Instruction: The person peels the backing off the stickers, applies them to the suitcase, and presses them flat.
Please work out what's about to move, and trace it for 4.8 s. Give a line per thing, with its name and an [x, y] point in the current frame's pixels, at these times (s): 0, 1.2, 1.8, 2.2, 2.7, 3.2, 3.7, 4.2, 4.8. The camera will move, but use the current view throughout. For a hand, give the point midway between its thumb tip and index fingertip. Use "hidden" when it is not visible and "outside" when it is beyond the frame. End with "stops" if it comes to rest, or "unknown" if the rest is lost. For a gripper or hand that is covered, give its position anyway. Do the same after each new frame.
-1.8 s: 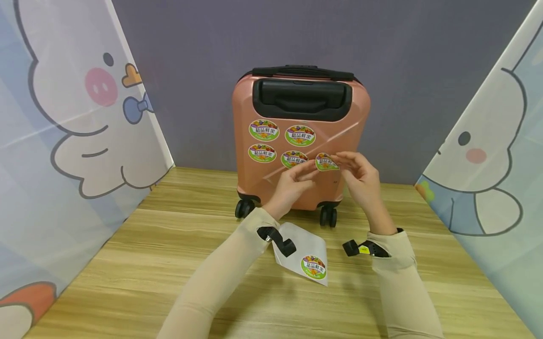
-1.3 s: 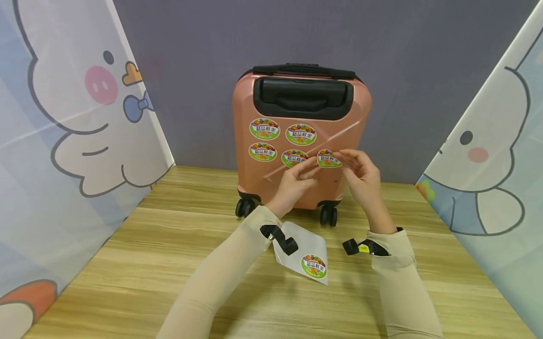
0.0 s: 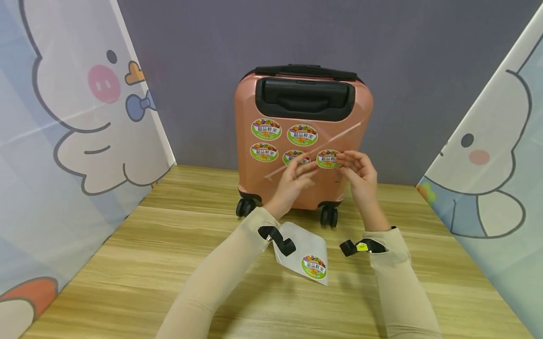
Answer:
oval fruit sticker: [314, 267] [314, 267] [314, 267] [314, 267] [314, 267] [314, 267] [309, 267] [304, 256] [310, 239]
white backing sheet: [300, 251] [300, 251] [300, 251] [300, 251] [300, 251] [294, 252] [289, 253] [284, 248] [291, 246]
left hand: [312, 166] [301, 175] [300, 179] [304, 192] [314, 233] [311, 253] [307, 258] [305, 252] [307, 224]
right hand: [345, 159] [330, 158] [336, 169] [346, 174] [337, 204] [331, 244] [327, 254] [321, 254] [320, 236]

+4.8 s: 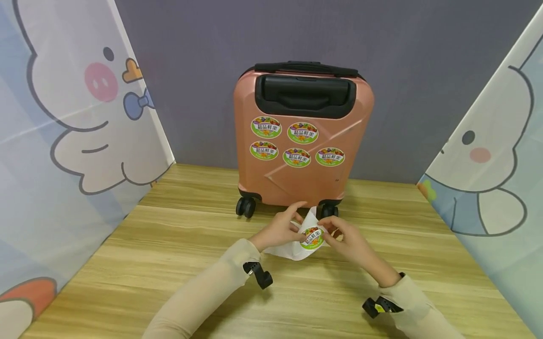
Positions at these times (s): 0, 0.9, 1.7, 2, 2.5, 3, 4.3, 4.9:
white backing sheet: [292, 245] [292, 244] [289, 246] [289, 246] [287, 245] [285, 243] [282, 240] [278, 246]
left hand: [307, 223] [306, 213] [306, 211] [306, 210] [305, 212] [302, 210] [295, 210] [296, 224]

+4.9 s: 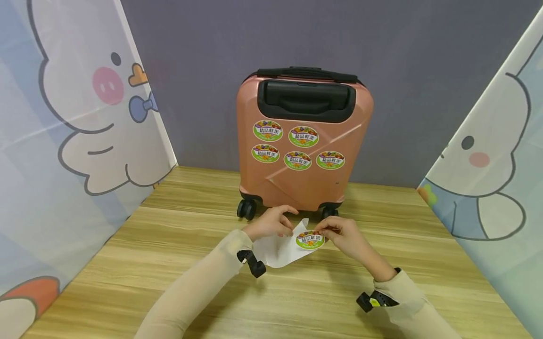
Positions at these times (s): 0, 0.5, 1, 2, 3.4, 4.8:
oval fruit sticker: [310, 240] [309, 237] [306, 234] [298, 226] [291, 199] [288, 182]
left hand: [296, 226] [297, 236] [299, 244] [287, 233] [278, 208] [278, 193]
right hand: [319, 236] [318, 233] [315, 231] [310, 224] [305, 197] [306, 184]

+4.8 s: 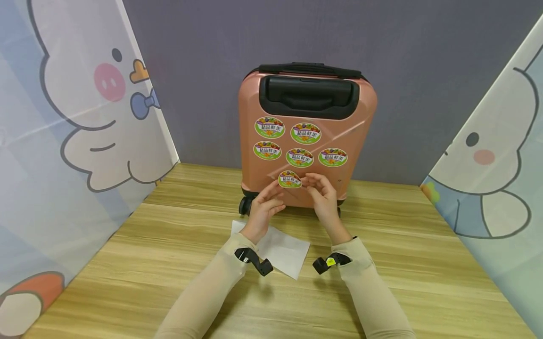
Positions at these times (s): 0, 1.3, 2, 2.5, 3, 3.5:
left hand: [280, 191] [278, 191] [272, 190] [285, 189] [286, 179] [281, 174]

